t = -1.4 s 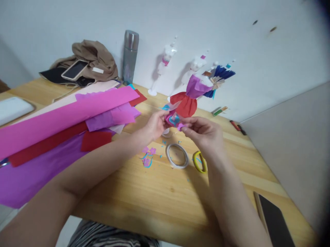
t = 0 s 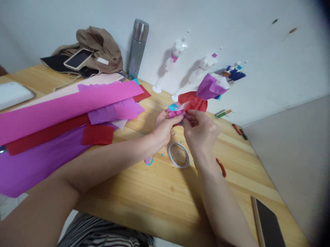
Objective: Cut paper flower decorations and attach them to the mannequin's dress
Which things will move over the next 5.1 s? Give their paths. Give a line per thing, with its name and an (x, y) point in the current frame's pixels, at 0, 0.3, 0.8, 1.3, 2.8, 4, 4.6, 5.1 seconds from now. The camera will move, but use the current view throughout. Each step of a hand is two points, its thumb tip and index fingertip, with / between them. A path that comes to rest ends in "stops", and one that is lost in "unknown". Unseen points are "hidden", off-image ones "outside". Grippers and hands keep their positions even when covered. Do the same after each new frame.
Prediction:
right hand: (185, 117)/(182, 113) (185, 119)/(183, 117) (185, 117)/(184, 121) (185, 116)/(185, 120) (187, 117)/(183, 115) (199, 116)/(197, 117) (191, 113)/(193, 117) (183, 115)/(181, 119)

